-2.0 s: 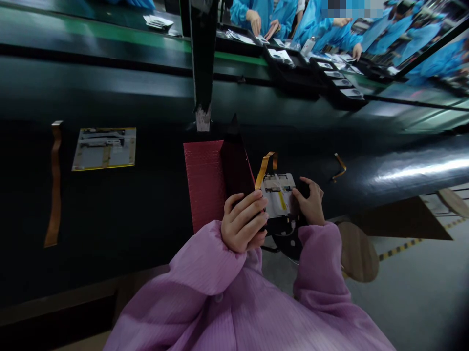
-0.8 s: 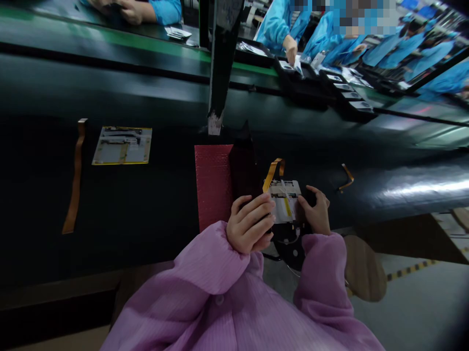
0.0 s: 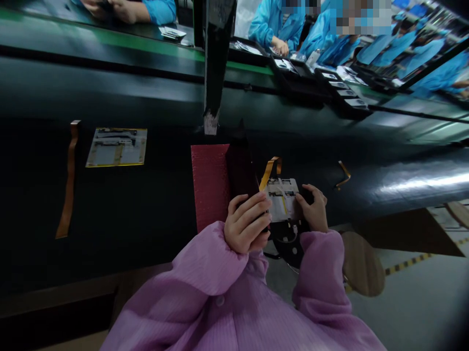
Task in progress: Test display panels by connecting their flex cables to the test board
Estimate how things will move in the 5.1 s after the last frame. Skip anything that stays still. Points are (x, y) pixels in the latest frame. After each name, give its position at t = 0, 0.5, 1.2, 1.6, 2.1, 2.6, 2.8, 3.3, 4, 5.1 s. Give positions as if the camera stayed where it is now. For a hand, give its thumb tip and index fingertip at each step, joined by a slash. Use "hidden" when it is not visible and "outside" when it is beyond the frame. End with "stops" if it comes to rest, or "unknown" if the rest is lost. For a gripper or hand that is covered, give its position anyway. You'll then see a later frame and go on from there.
right hand: (298, 194)/(301, 187) (298, 195)/(301, 187) (298, 195)/(301, 187) (298, 195)/(301, 187) (298, 194)/(301, 187) (304, 194)/(303, 188) (308, 195)/(306, 189) (306, 203)/(298, 197) (303, 204)/(295, 197) (301, 204)/(294, 199)

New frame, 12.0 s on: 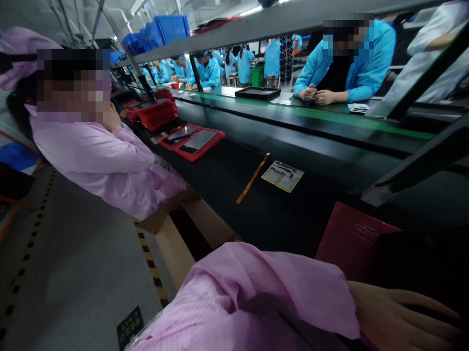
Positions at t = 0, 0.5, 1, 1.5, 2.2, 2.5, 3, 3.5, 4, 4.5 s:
black display panel with orange flex cable: hidden hidden (419, 276) (430, 278) (429, 279) (436, 284) (452, 292) (456, 291) (462, 295) (454, 289)

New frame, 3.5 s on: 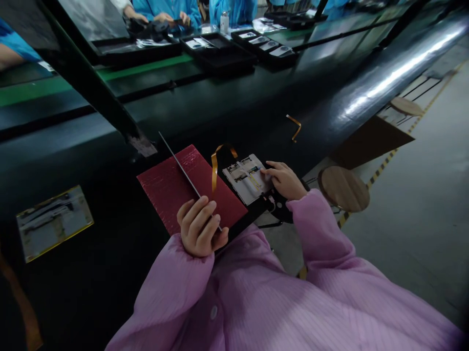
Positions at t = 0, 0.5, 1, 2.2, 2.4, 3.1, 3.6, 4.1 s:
right hand: (272, 176)/(260, 172) (268, 165)/(269, 154) (262, 168)/(265, 154) stops

